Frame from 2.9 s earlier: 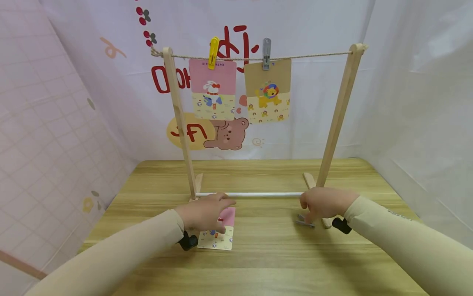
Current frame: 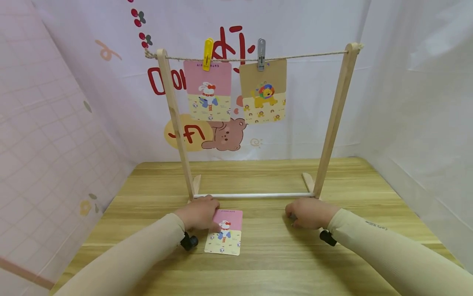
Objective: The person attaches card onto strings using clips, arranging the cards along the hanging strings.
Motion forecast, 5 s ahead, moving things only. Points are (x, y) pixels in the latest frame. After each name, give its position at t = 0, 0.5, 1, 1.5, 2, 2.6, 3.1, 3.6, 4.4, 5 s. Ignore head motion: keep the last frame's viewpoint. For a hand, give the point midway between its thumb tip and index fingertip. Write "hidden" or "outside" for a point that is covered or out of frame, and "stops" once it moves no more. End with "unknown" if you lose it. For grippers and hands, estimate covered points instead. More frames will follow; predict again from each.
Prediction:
pink and yellow rabbit card: (224, 232) (224, 233) (224, 233) (225, 234) (230, 231) (235, 228) (242, 221) (247, 213) (250, 193) (253, 183)
gray clothespin clip: (293, 217) (293, 218) (293, 218) (293, 217) (291, 212) (289, 208) (289, 202) (286, 196) (284, 186) (287, 179)
left hand: (220, 223) (219, 225) (219, 225) (222, 221) (226, 216) (230, 210) (234, 206) (238, 201) (243, 191) (246, 183)
right hand: (294, 225) (294, 226) (294, 226) (293, 226) (292, 220) (290, 214) (289, 207) (286, 200) (288, 190) (291, 183)

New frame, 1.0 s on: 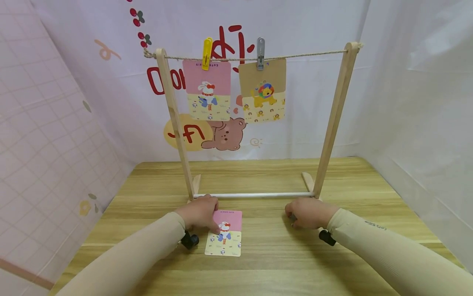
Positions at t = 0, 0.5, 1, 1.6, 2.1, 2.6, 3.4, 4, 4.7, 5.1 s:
pink and yellow rabbit card: (224, 233) (225, 234) (230, 230) (234, 227) (242, 220) (247, 213) (249, 193) (252, 183) (257, 171) (261, 165)
gray clothespin clip: (293, 217) (292, 217) (291, 212) (288, 207) (288, 201) (286, 195) (284, 186) (286, 178) (289, 171) (292, 166)
left hand: (219, 225) (222, 221) (225, 215) (230, 210) (233, 205) (238, 201) (242, 191) (246, 183) (248, 174) (252, 169)
right hand: (294, 226) (293, 225) (292, 219) (290, 213) (289, 207) (286, 200) (287, 189) (290, 183) (296, 173) (300, 169)

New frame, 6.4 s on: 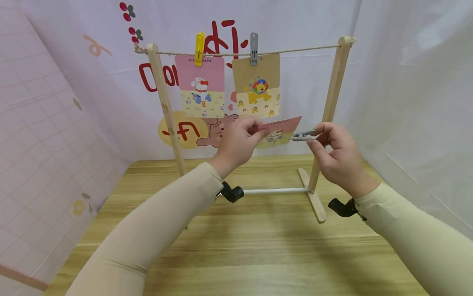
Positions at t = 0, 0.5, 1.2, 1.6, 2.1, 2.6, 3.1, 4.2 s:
pink and yellow rabbit card: (278, 133) (284, 116) (295, 95) (300, 83) (302, 77) (300, 75) stops
gray clothespin clip: (305, 136) (312, 118) (323, 79) (326, 58) (322, 46) (318, 44) (317, 48) (314, 52)
left hand: (269, 133) (276, 114) (287, 89) (292, 77) (296, 69) stops
right hand: (312, 137) (322, 118) (334, 78) (338, 56) (334, 43) (328, 41) (325, 45) (319, 50)

